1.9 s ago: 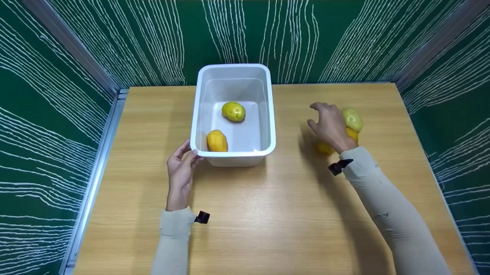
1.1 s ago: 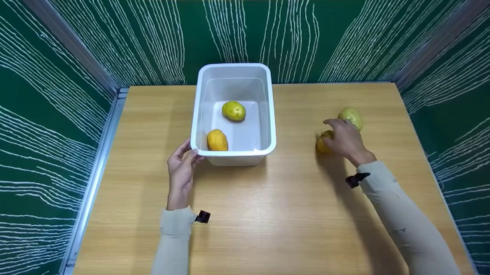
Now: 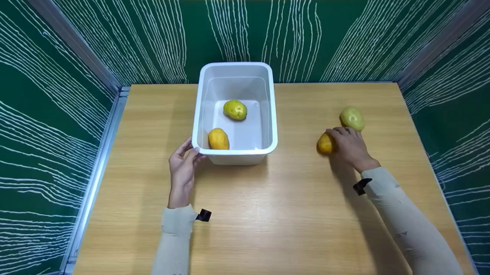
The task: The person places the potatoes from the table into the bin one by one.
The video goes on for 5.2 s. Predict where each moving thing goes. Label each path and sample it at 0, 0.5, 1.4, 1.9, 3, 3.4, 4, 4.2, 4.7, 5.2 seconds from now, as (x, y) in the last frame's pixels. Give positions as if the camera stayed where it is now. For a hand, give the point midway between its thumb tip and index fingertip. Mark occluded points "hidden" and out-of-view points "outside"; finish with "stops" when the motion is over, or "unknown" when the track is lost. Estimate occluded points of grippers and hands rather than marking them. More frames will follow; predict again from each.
orange-yellow potato: (328, 143) (327, 143) (321, 126) (312, 113) (291, 94) (280, 92) (262, 92) (257, 92) (243, 97) (236, 98)
right hand: (341, 140) (341, 142) (333, 125) (324, 113) (303, 92) (291, 91) (274, 91) (268, 91) (254, 95) (247, 96)

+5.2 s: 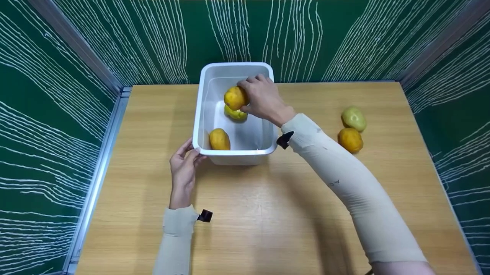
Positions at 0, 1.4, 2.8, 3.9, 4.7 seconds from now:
orange-yellow potato: (237, 98) (227, 106) (225, 113) (222, 125) (222, 125)
right hand: (248, 96) (241, 105) (239, 117) (242, 112) (268, 92)

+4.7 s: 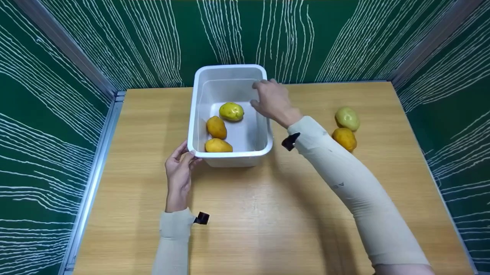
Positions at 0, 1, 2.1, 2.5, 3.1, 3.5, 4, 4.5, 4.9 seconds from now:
pale green potato: (348, 119) (348, 119) (348, 119) (343, 116) (344, 116) (344, 116) (343, 115) (341, 114) (338, 111)
right hand: (262, 94) (310, 96) (347, 110) (354, 114) (358, 117) (358, 118) (356, 116) (353, 115) (349, 110)

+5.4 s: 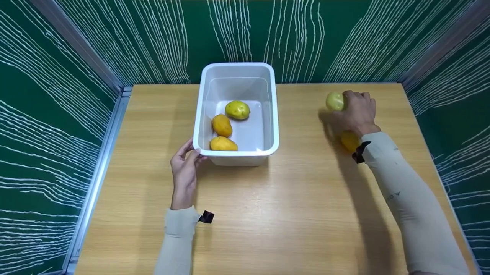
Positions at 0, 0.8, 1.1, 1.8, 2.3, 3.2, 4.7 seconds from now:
pale green potato: (336, 102) (316, 85) (309, 81) (298, 76) (291, 76) (277, 78) (258, 91)
right hand: (344, 102) (328, 86) (322, 81) (311, 76) (304, 75) (289, 78) (270, 92)

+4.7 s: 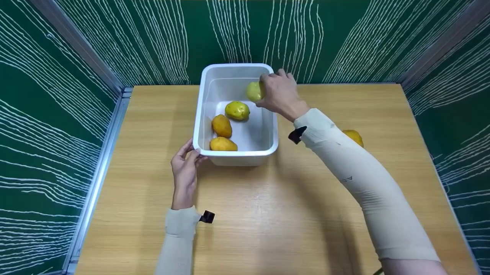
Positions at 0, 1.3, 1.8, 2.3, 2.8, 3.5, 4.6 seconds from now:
pale green potato: (257, 92) (246, 105) (244, 108) (242, 112) (240, 116) (243, 142) (243, 142)
right hand: (269, 92) (259, 105) (256, 109) (254, 112) (255, 117) (256, 110) (318, 96)

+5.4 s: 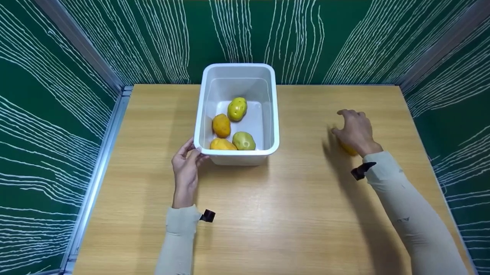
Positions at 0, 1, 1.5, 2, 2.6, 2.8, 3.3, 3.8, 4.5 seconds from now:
orange-yellow potato: (349, 148) (345, 140) (343, 129) (326, 107) (306, 94) (301, 91) (285, 88) (267, 90) (249, 96)
right hand: (345, 121) (356, 139) (351, 129) (336, 107) (318, 93) (312, 90) (295, 87) (278, 89) (261, 96)

